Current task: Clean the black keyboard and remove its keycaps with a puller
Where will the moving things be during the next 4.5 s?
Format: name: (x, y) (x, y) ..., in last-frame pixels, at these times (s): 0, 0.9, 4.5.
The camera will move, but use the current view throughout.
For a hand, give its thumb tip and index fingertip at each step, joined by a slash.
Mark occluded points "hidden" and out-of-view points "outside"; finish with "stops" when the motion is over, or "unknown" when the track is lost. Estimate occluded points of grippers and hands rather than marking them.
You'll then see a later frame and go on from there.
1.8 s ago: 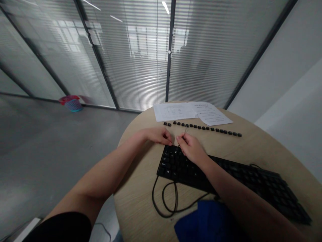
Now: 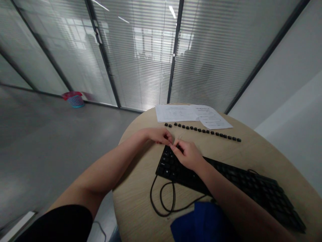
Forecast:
keycap puller: (180, 147) (189, 136) (190, 137)
black keycap: hidden (176, 140) (174, 126)
left hand: (171, 148)/(169, 147) (174, 142)/(179, 138) (174, 122)/(174, 121)
right hand: (172, 146)/(174, 151) (188, 128)/(187, 135) (193, 127)/(190, 135)

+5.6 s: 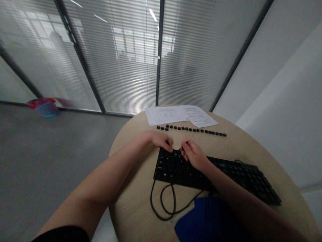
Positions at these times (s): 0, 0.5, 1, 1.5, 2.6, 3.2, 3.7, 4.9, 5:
keycap puller: (183, 147) (183, 147) (183, 148) (184, 149) (189, 143) stops
black keycap: hidden hidden hidden hidden (181, 147) (178, 134) (171, 130) (169, 127) (170, 127)
left hand: (172, 153)/(166, 151) (172, 153)/(167, 152) (172, 154)/(167, 152) (171, 153)/(166, 151) (173, 147)/(178, 142) (175, 136)/(174, 135) (171, 132)/(171, 132) (170, 129)/(170, 127) (171, 129)/(170, 127)
right hand: (182, 143)/(181, 149) (181, 143)/(182, 148) (178, 150)/(179, 152) (179, 149)/(180, 152) (191, 138)/(189, 143) (192, 136)/(190, 142) (190, 136)/(187, 142) (186, 140)/(185, 142) (186, 140)/(185, 143)

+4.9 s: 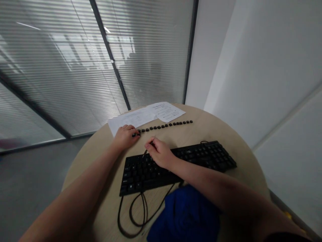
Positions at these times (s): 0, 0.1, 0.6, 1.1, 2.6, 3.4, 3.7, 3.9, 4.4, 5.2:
keycap puller: (149, 146) (149, 146) (149, 146) (151, 148) (153, 147) (155, 141) (158, 142) (158, 141) (156, 143) (156, 144)
black keycap: hidden hidden hidden hidden (145, 155) (147, 148) (145, 144) (142, 138) (145, 143) (146, 140)
left hand: (138, 136)/(138, 134) (138, 136)/(138, 133) (139, 137)/(138, 140) (145, 156)/(142, 159) (145, 158)/(143, 159) (148, 150)/(149, 148) (145, 146)/(146, 145) (141, 139)/(142, 138) (145, 144)/(146, 144) (145, 142)/(145, 141)
right hand: (144, 145)/(146, 147) (144, 146)/(146, 148) (146, 143)/(147, 146) (147, 147)/(149, 150) (152, 142)/(155, 147) (156, 135)/(158, 141) (157, 134)/(159, 142) (157, 133)/(159, 140) (156, 135)/(157, 143) (156, 137)/(157, 144)

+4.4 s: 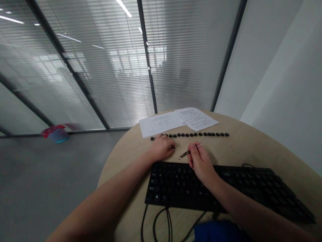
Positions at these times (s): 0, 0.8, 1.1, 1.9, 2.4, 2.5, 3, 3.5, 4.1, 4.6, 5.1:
keycap puller: (188, 152) (188, 153) (187, 152) (187, 153) (188, 153) (188, 153) (188, 153) (188, 153) (191, 160) (189, 162) (193, 160)
black keycap: (173, 147) (174, 145) (174, 144) (174, 142) (170, 139) stops
left hand: (173, 149)/(173, 149) (173, 146)/(173, 146) (173, 145)/(174, 143) (175, 143)/(177, 142) (170, 141)/(172, 141) (170, 141)/(172, 140) (169, 132)/(170, 131) (179, 154)/(178, 158) (181, 162)/(177, 165) (177, 155)/(171, 161) (176, 155)/(170, 160)
right hand: (190, 144)/(189, 152) (189, 145)/(188, 153) (188, 146)/(187, 152) (189, 146)/(188, 153) (189, 146)/(188, 154) (189, 146)/(188, 154) (189, 146)/(188, 154) (190, 147)/(189, 153) (182, 162)/(184, 167) (188, 154)/(188, 160) (193, 150)/(193, 158)

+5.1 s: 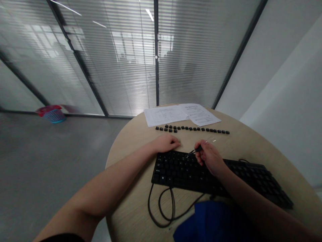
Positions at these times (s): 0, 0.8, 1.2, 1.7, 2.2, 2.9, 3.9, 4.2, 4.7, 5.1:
keycap puller: (197, 149) (193, 151) (191, 150) (191, 153) (196, 147) (197, 145) (201, 143) stops
black keycap: hidden hidden hidden hidden (188, 152) (190, 151) (185, 140) (184, 138) (183, 136) (182, 133)
left hand: (180, 145)/(173, 149) (180, 150)/(173, 151) (181, 150)/(175, 151) (181, 150)/(175, 151) (180, 150)/(179, 150) (184, 153)/(183, 152) (179, 142)/(182, 141) (179, 140)/(180, 140) (181, 140)/(178, 138) (179, 136)/(179, 137)
right hand: (199, 140)/(196, 149) (193, 144)/(192, 151) (188, 146)/(188, 154) (188, 151)/(189, 158) (202, 137)/(197, 146) (201, 136)/(195, 144) (208, 132)/(200, 140) stops

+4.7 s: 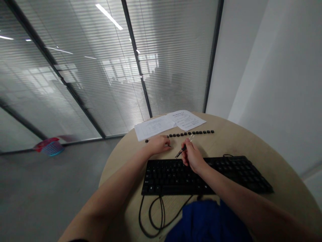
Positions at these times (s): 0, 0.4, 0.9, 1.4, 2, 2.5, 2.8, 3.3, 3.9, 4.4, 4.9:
keycap puller: (184, 149) (183, 148) (183, 148) (183, 148) (182, 149) (182, 149) (182, 149) (179, 148) (181, 155) (178, 157) (184, 151)
left hand: (170, 148)/(168, 147) (169, 145)/(168, 146) (167, 142)/(168, 140) (166, 140)/(166, 139) (168, 140)/(169, 139) (167, 141)/(167, 140) (165, 139)/(166, 136) (169, 152)/(168, 155) (171, 155)/(167, 159) (170, 156)/(167, 159) (171, 154)/(172, 155)
right hand: (185, 137)/(183, 147) (185, 138)/(182, 147) (184, 138)/(182, 147) (185, 138)/(182, 147) (184, 138)/(181, 147) (184, 138)/(181, 147) (184, 138)/(181, 147) (180, 143)/(180, 148) (178, 151)/(180, 157) (174, 160)/(176, 163) (184, 143)/(184, 149)

